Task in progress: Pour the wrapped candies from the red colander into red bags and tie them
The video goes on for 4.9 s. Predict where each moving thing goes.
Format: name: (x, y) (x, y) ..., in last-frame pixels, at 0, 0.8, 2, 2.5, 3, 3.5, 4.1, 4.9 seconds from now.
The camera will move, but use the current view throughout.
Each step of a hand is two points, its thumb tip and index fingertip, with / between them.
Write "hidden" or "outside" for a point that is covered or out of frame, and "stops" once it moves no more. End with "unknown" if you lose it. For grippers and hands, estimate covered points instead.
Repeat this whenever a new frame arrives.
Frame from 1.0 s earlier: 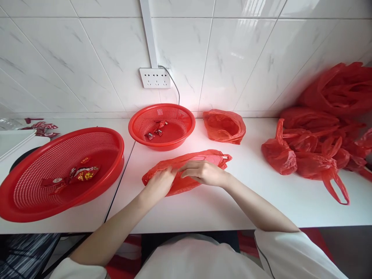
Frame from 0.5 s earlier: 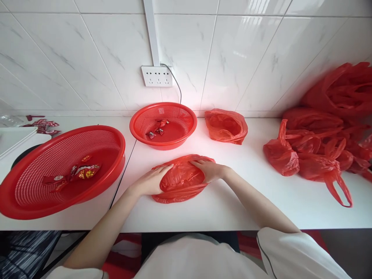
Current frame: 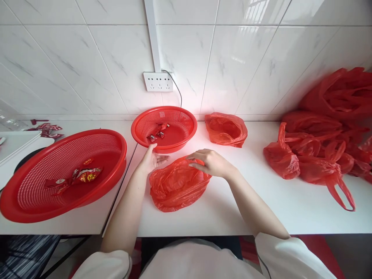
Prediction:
red colander: (163, 129) (175, 117) (172, 117) (175, 120) (182, 123) (172, 120) (170, 118) (179, 120)
dark red wrapped candy: hidden hidden (169, 147) (169, 147) (182, 152) (192, 151) (185, 169) (181, 190)
dark brown wrapped candy: hidden hidden hidden hidden (170, 146) (170, 146) (170, 146) (183, 157)
left hand: (157, 144)/(164, 152) (171, 158)/(178, 156) (170, 158)/(176, 153) (171, 158)/(178, 154) (174, 161)/(181, 157) (169, 157)/(176, 154) (170, 157)/(176, 154) (175, 161)/(180, 157)
right hand: (193, 165)/(187, 160) (191, 157)/(186, 152) (183, 158)/(184, 160) (181, 164)/(182, 150) (181, 168)/(180, 153) (192, 151)/(190, 154) (185, 164)/(185, 167) (182, 164)/(178, 157)

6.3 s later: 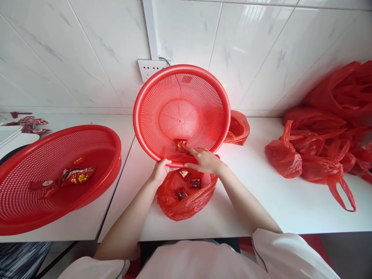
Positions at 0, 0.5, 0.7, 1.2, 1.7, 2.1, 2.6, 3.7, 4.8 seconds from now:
red colander: (181, 115) (176, 112) (174, 113) (194, 116) (180, 130) (156, 127) stops
small red wrapped candy: (186, 148) (188, 160) (188, 161) (185, 188) stops
red snack packet: (181, 144) (181, 144) (181, 144) (184, 146) (187, 160) (187, 154) (181, 153) (185, 153) (183, 155)
left hand: (172, 161)/(178, 158) (170, 159)/(179, 158) (169, 159)/(178, 157) (176, 164)/(181, 159) (163, 154)/(170, 154) (146, 146)/(149, 145) (181, 155)/(181, 152) (169, 154)/(172, 159) (182, 165)/(181, 169)
right hand: (186, 166)/(183, 148) (193, 160)/(188, 156) (193, 160)/(190, 158) (184, 161)/(182, 146) (186, 168)/(182, 157) (195, 148)/(189, 146) (193, 147)/(187, 153) (186, 155)/(185, 156) (189, 147)/(185, 153)

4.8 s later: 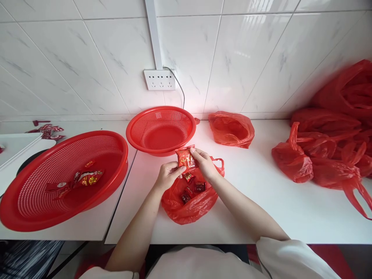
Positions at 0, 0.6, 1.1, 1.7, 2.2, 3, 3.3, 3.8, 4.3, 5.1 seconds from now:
red plastic bag: (189, 197) (189, 197) (189, 197) (189, 197) (189, 197) (189, 197) (189, 197) (193, 193) (198, 180) (177, 180)
red colander: (161, 129) (161, 129) (161, 129) (161, 134) (109, 95) (34, 212) (59, 177) stops
red colander: (65, 179) (65, 179) (65, 179) (63, 179) (106, 155) (156, 130) stops
red snack packet: (186, 158) (188, 160) (198, 183) (198, 183) (198, 183) (198, 183) (198, 183) (198, 183) hidden hidden
left hand: (185, 168)/(185, 171) (190, 170)/(190, 170) (155, 174)/(164, 174) (75, 202)/(92, 195) (117, 168)/(127, 170) unknown
right hand: (191, 150)/(188, 156) (192, 152)/(193, 159) (193, 168)/(194, 169) (181, 149)/(182, 143) (180, 144)/(184, 133) (108, 193)/(107, 181) (118, 177)/(112, 162) (210, 163)/(210, 153) (252, 119)/(252, 116) (194, 148)/(185, 144)

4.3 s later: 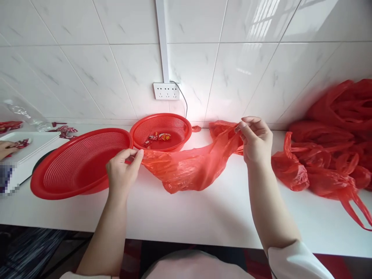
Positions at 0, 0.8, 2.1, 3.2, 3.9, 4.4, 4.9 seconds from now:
red plastic bag: (192, 167) (170, 161) (174, 147) (191, 172) (197, 180) (200, 178) (285, 170)
left hand: (144, 153)/(143, 155) (185, 141)/(187, 153) (178, 146)/(178, 148) (182, 188)/(186, 161) (194, 183)/(191, 179) (192, 178)/(191, 177) (171, 161)/(172, 162)
right hand: (240, 124)/(241, 122) (191, 146)/(184, 142) (197, 139)/(192, 146) (207, 169)/(208, 151) (196, 181)/(192, 176) (198, 175)/(196, 176) (295, 165)/(329, 157)

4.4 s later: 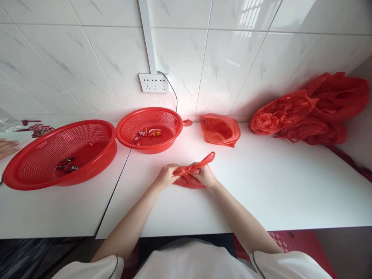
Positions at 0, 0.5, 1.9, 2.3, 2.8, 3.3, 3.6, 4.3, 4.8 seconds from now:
red plastic bag: (190, 175) (268, 161) (307, 159) stops
red plastic bag: (220, 129) (220, 129) (245, 111) (260, 79) (236, 111) (199, 159) (185, 160) (176, 178) (170, 182)
left hand: (183, 174)/(183, 173) (161, 158)/(163, 159) (166, 161)/(167, 164) (166, 162)/(167, 164) (169, 156)/(170, 154) (172, 160)/(174, 160) (165, 158)/(164, 159) (159, 164)/(162, 163) (172, 187)/(177, 191)
right hand: (189, 171)/(187, 172) (279, 155)/(307, 146) (250, 90)/(256, 92) (280, 66)/(275, 72) (253, 94)/(236, 100) (222, 140)/(218, 140) (225, 198)/(225, 185) (200, 182)/(191, 182) (183, 180)/(192, 186)

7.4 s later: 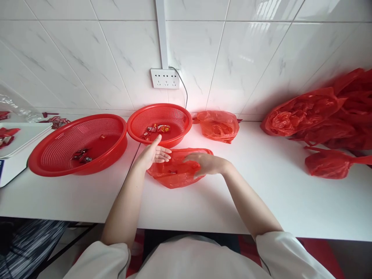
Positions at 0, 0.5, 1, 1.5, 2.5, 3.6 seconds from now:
red colander: (159, 125) (161, 123) (186, 114) (189, 113) (195, 115) (182, 107)
left hand: (162, 138)/(170, 152) (157, 147)/(157, 146) (170, 152)/(170, 149) (174, 154)/(174, 148) (178, 156)/(178, 150) (170, 152)/(169, 148)
right hand: (195, 176)/(184, 163) (192, 152)/(184, 144) (191, 147)/(186, 146) (178, 155)/(174, 146) (178, 152)/(177, 138) (185, 145)/(180, 142)

